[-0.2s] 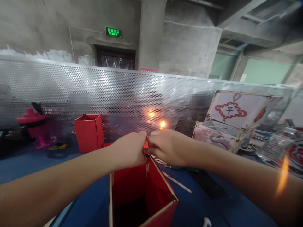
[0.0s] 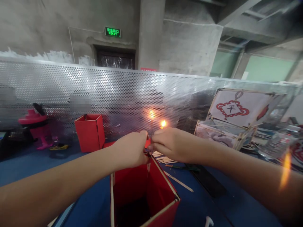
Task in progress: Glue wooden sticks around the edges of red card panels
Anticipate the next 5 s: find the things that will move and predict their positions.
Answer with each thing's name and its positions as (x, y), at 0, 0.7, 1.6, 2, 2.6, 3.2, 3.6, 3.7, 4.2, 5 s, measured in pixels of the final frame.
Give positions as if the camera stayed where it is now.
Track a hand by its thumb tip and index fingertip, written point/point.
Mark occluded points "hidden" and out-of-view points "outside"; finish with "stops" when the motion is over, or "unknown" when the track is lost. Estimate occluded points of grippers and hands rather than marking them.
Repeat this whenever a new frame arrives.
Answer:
small translucent glue stick stub: (150, 150) (149, 150) (153, 151) (160, 133) (161, 130) (163, 121) (159, 136) (158, 135) (158, 132) (157, 127)
left hand: (147, 158)/(147, 147) (149, 159)/(148, 144) (148, 159)/(148, 143) (146, 154)/(150, 136) (162, 139)/(160, 127) (153, 134)/(153, 123) (151, 128)/(154, 116) (151, 128)/(156, 117) (151, 129)/(156, 121) (147, 128)/(156, 113)
right hand: (152, 147)/(155, 151) (152, 148)/(152, 154) (159, 149)/(153, 155) (161, 137)/(158, 133) (159, 134)/(156, 132) (162, 123)/(160, 122) (157, 136)/(163, 139) (156, 132)/(162, 140) (156, 130)/(159, 140) (156, 125)/(157, 131)

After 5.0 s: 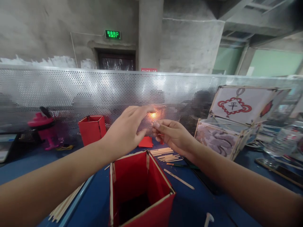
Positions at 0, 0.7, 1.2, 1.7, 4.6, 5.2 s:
large red card box with stick frame: (140, 190) (140, 190) (140, 190) (140, 190) (76, 114) (107, 117)
right hand: (152, 124)/(155, 130) (181, 161)/(183, 164) (182, 172)/(181, 171) (183, 158)/(186, 165) (132, 166)/(138, 134) (108, 206)/(95, 195)

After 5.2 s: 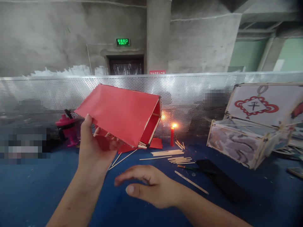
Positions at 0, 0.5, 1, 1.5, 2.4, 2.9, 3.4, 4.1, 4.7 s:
large red card box with stick frame: (122, 117) (120, 119) (126, 123) (130, 119) (136, 127) (134, 128) (147, 134) (144, 132) (139, 127)
left hand: (94, 112)/(102, 115) (96, 118)/(103, 122) (112, 121)/(104, 126) (115, 124)/(101, 125) (128, 142)/(108, 118) (129, 135)/(107, 119) (150, 146)/(125, 126) (146, 145)/(122, 126) (141, 145)/(116, 121)
right hand: (124, 194)/(113, 184) (145, 148)/(152, 133) (162, 127)/(159, 139) (154, 135)/(159, 144) (156, 142)/(160, 148) (151, 139)/(154, 144) (158, 136)/(160, 135) (198, 117)/(198, 124) (172, 155)/(176, 156)

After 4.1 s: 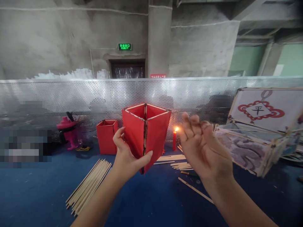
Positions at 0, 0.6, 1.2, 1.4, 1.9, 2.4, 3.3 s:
large red card box with stick frame: (146, 136) (143, 131) (125, 125) (122, 124) (120, 124) (135, 143) hidden
left hand: (149, 150)/(125, 130) (145, 151)/(120, 125) (125, 128)/(104, 128) (124, 128)/(104, 130) (122, 128)/(102, 132) (113, 138)/(123, 139) unknown
right hand: (206, 122)/(206, 130) (176, 161)/(180, 162) (185, 126)/(167, 133) (158, 143)/(149, 149) (176, 134)/(171, 146) (183, 123)/(184, 137) (193, 126)/(191, 132)

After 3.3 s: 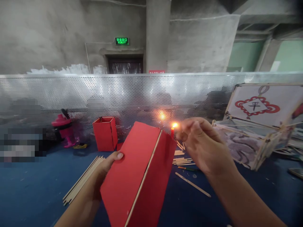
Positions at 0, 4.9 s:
right hand: (191, 121)/(189, 127) (195, 118)/(198, 116)

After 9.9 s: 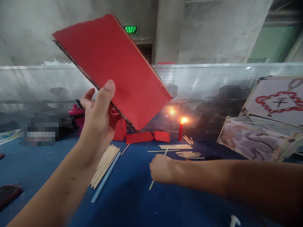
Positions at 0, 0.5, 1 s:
long thin wooden stick: (159, 168) (135, 195) (135, 195)
right hand: (160, 175)/(162, 183) (146, 184)/(138, 187) (178, 113)/(167, 116)

